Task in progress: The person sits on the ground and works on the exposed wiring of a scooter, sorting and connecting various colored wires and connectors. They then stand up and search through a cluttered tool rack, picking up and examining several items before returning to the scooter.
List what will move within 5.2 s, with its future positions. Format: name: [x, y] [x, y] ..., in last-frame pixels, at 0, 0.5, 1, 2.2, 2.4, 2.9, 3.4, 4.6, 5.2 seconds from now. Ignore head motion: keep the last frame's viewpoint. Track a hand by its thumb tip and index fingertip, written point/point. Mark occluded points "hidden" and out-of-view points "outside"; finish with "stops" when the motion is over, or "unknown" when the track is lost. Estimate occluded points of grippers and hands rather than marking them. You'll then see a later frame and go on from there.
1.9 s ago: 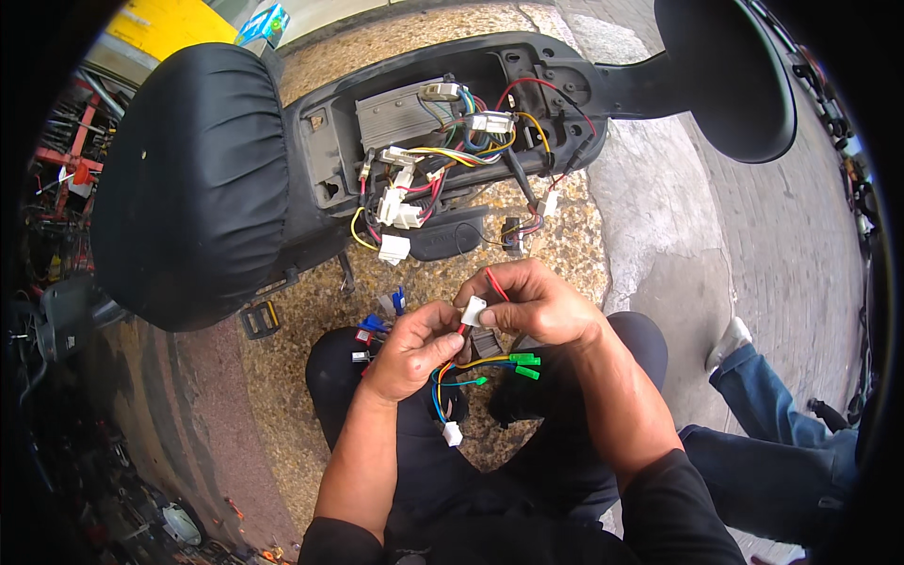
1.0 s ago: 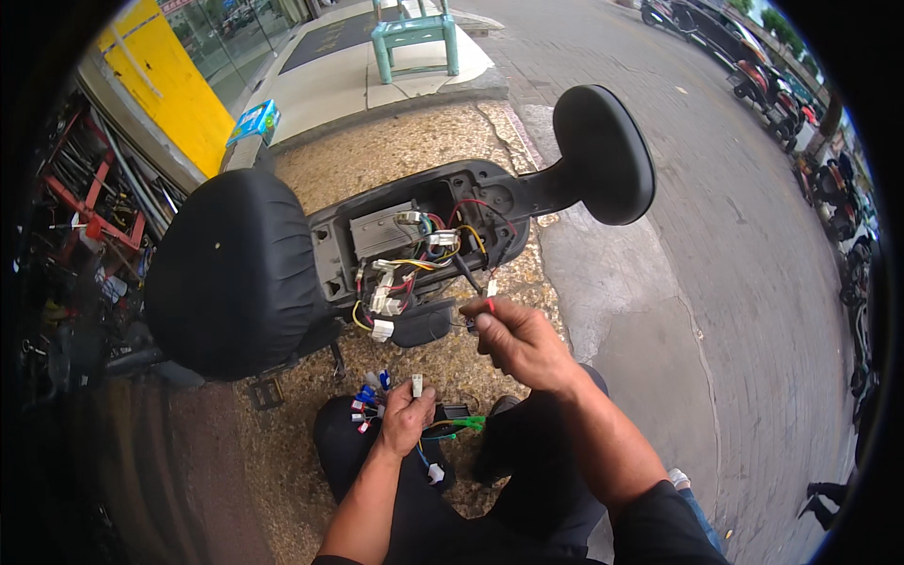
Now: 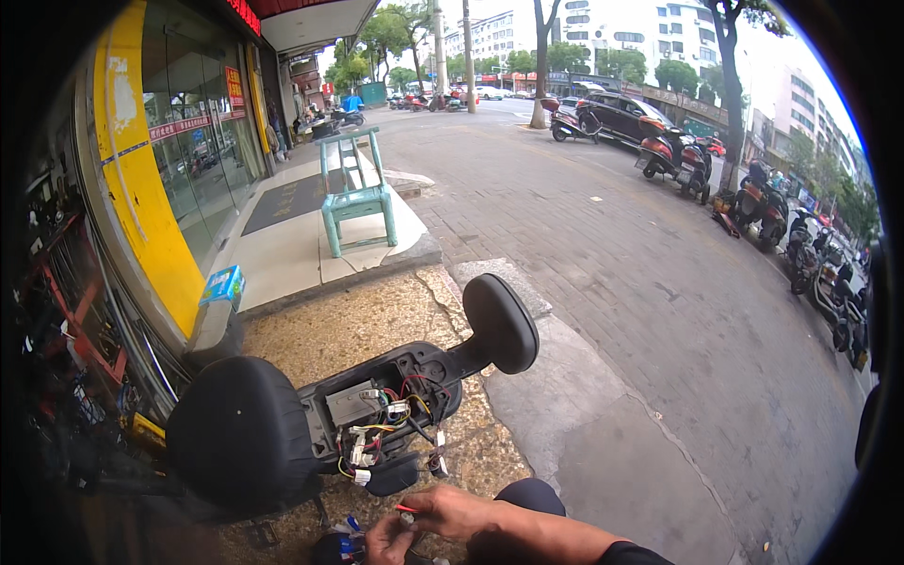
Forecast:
controller with colored wires and connectors: [374, 545] [370, 536] [368, 541] [351, 535] [349, 536] [367, 542] [381, 548] [383, 559] [383, 562]
small red-handled pick tool: [405, 508] [414, 499] [397, 508] [395, 537] [393, 541] [434, 504] [426, 524] [376, 527] [395, 532]
left hand: [408, 531]/[408, 520] [416, 523]/[420, 522] [420, 524]/[414, 509] [399, 522]/[382, 508] [400, 526]/[382, 511] [386, 524]/[380, 520] [402, 536]/[402, 526] [380, 539]/[389, 540] [401, 545]/[402, 547]
right hand: [419, 527]/[412, 514] [418, 524]/[419, 507] [397, 532]/[405, 511] [393, 550]/[375, 535] [390, 555]/[373, 535] [423, 515]/[410, 510] [418, 537]/[394, 521] [467, 495]/[463, 501] [454, 515]/[452, 517]

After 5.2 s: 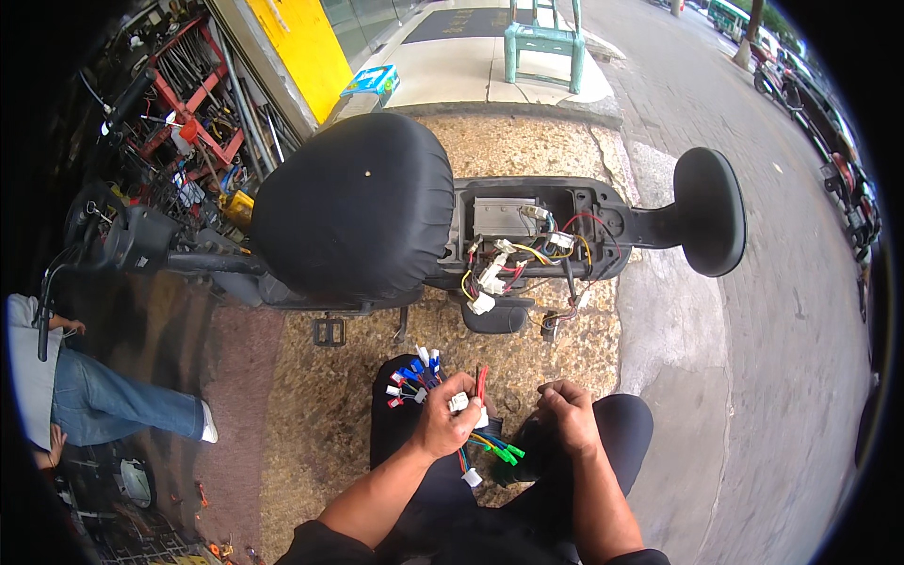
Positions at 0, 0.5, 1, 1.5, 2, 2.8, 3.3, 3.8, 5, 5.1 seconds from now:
controller with colored wires and connectors: [449, 412] [487, 412] [532, 424] [400, 441] [182, 416] [105, 448] [72, 414] [64, 369] [79, 293] [81, 290]
small red-handled pick tool: [482, 383] [524, 384] [526, 378] hidden hidden [106, 423] [74, 387] [69, 343] [83, 279] [85, 277]
left hand: [479, 400]/[479, 403] [515, 402]/[517, 402] [522, 395]/[520, 386] [478, 449]/[473, 445] [206, 375]/[222, 377] [107, 428]/[110, 431] [73, 397]/[74, 402] [67, 349]/[68, 353] [81, 284]/[81, 287] [82, 283]/[82, 286]
right hand: [544, 390]/[538, 392] [518, 388]/[522, 389] [522, 370]/[521, 367] [490, 425]/[490, 429] [189, 337]/[194, 350] [135, 407]/[142, 410] [274, 435]/[280, 434] [195, 402]/[197, 402] [136, 283]/[140, 290] [137, 277]/[142, 283]

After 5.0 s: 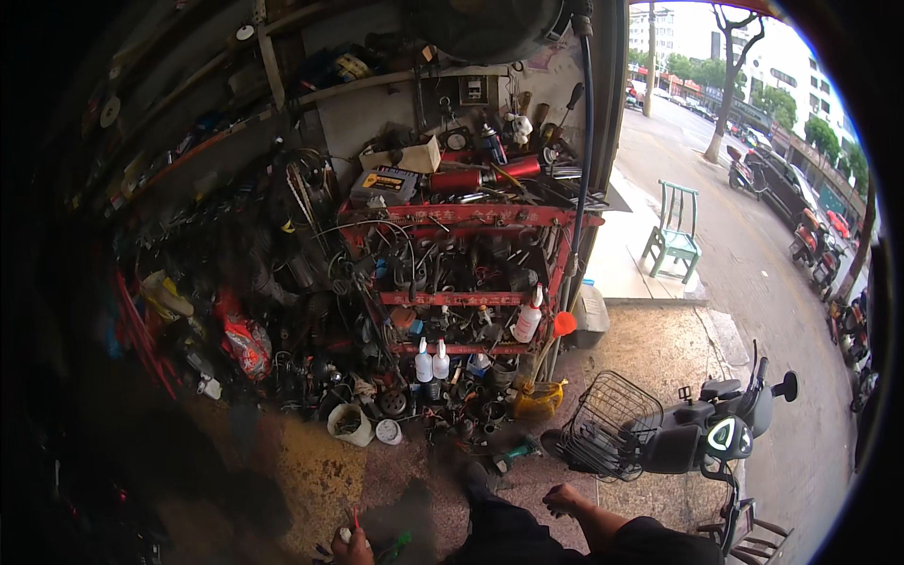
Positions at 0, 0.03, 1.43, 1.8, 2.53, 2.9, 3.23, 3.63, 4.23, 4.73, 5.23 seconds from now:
controller with colored wires and connectors: [360, 545] [358, 539] [352, 445] [356, 428] [342, 371] [318, 356] [328, 350] [332, 350] [337, 339] stops
small red-handled pick tool: [355, 520] [353, 515] [340, 423] [345, 407] [342, 352] [323, 339] [336, 335] [340, 335] [343, 332] stops
metal engine part with round ribbed end: [388, 145] [388, 145] [388, 145] [388, 145] [391, 142] [398, 130] [388, 172] [393, 171] [394, 178] stops
left hand: [354, 529]/[355, 534] [350, 525]/[351, 530] [341, 431]/[346, 433] [344, 413]/[348, 417] [341, 357]/[340, 358] [322, 343]/[324, 350] [333, 336]/[331, 342] [337, 338]/[336, 344] [342, 332]/[341, 338] stops
right hand: [546, 501]/[546, 505] [539, 493]/[540, 498] [504, 228]/[489, 225] [437, 269]/[433, 275] [395, 146]/[412, 136] [407, 133]/[416, 125] [397, 182]/[404, 164] [399, 183]/[413, 155] [398, 195]/[413, 175] [398, 196]/[412, 181] [396, 197]/[411, 183]

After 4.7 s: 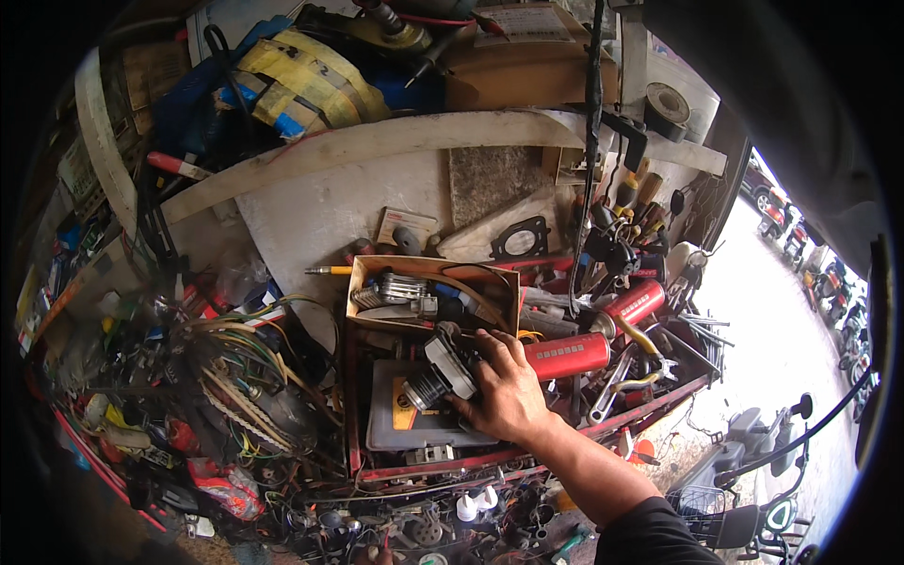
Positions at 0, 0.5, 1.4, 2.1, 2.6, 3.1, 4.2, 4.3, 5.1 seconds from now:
controller with colored wires and connectors: [383, 560] [382, 559] outside outside outside outside stops
small red-handled pick tool: [386, 542] [388, 540] [392, 545] [375, 557] [376, 559] [386, 557] [393, 559] stops
metal engine part with round ribbed end: [442, 370] [439, 372] [445, 356] [452, 271] [437, 256] stops
red spray can with straw: [564, 356] [564, 356] [564, 356] [564, 356] [564, 356] [569, 287] [547, 257] stops
left hand: [389, 549]/[373, 540] [390, 551]/[381, 542] [389, 550]/[388, 548] outside outside outside outside stops
right hand: [454, 397]/[473, 360] [451, 403]/[474, 366] [452, 380]/[477, 355] [478, 299]/[477, 277] [529, 321]/[530, 295] [568, 305]/[577, 275] [490, 425]/[481, 378] [492, 430]/[480, 383] [490, 375]/[495, 360]

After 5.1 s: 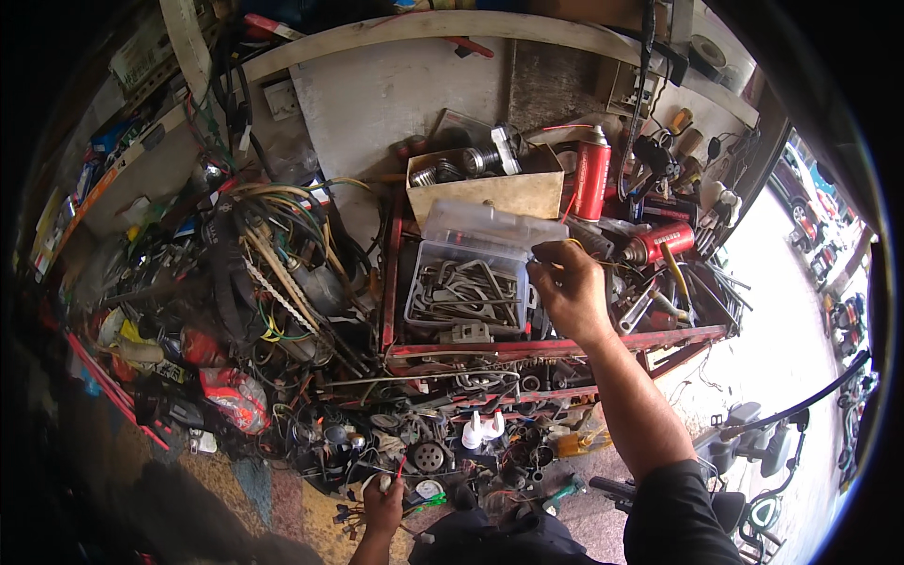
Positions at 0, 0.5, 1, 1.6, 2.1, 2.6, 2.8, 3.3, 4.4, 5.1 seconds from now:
controller with colored wires and connectors: [388, 501] [383, 500] [381, 491] [465, 506] [479, 513] [505, 516] [507, 514] [500, 512] [420, 492] [416, 466]
small red-handled pick tool: [400, 469] [397, 473] [396, 463] [497, 480] [509, 488] [530, 487] [537, 486] hidden hidden hidden
left hand: [397, 480]/[398, 487] [393, 481]/[393, 482] [385, 468]/[385, 477] [489, 483]/[490, 476] [498, 489]/[505, 481] [522, 487]/[521, 490] [525, 488]/[523, 489] [519, 497]/[523, 491] [439, 483]/[435, 482] [434, 463]/[429, 457]
right hand: [532, 266]/[538, 253] [469, 302]/[473, 294] [475, 385]/[472, 372] [513, 484]/[514, 472] [522, 493]/[520, 483] [535, 492]/[536, 482] [546, 498]/[547, 488] [551, 493]/[553, 488] [530, 207]/[534, 180] [518, 223]/[539, 222]

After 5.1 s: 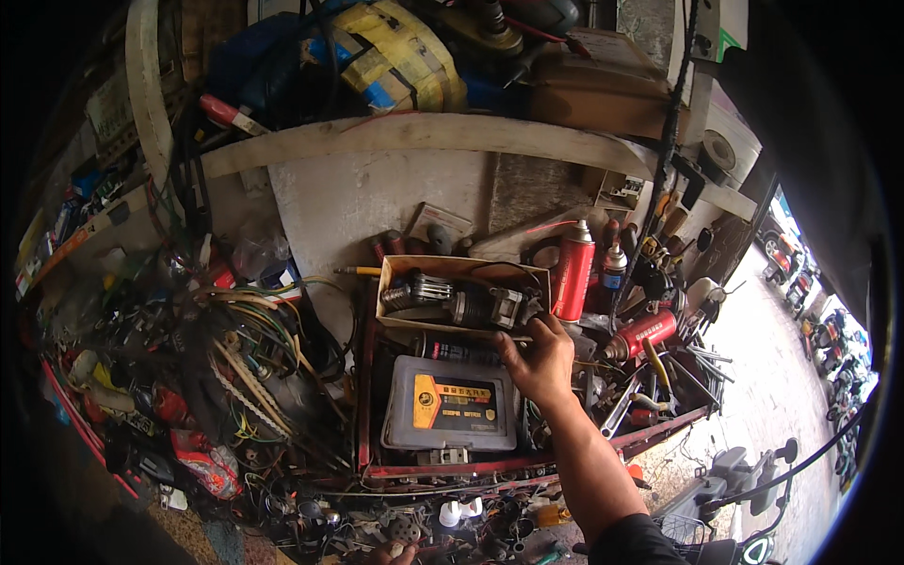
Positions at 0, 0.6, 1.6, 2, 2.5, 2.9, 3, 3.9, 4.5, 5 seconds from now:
controller with colored wires and connectors: [395, 554] [379, 549] [388, 552] [372, 552] outside outside outside outside outside outside
metal engine part with round ribbed end: [489, 307] [530, 300] [512, 292] [494, 273] stops
left hand: [413, 551]/[408, 545] [392, 551]/[394, 539] [392, 549]/[399, 538] [378, 557]/[384, 541] outside/[415, 561] outside outside outside outside outside
right hand: [498, 335]/[519, 331] [561, 300]/[538, 317] [528, 305]/[527, 330] [494, 295]/[521, 283] [466, 555]/[470, 539] outside outside outside outside [520, 545]/[516, 546]

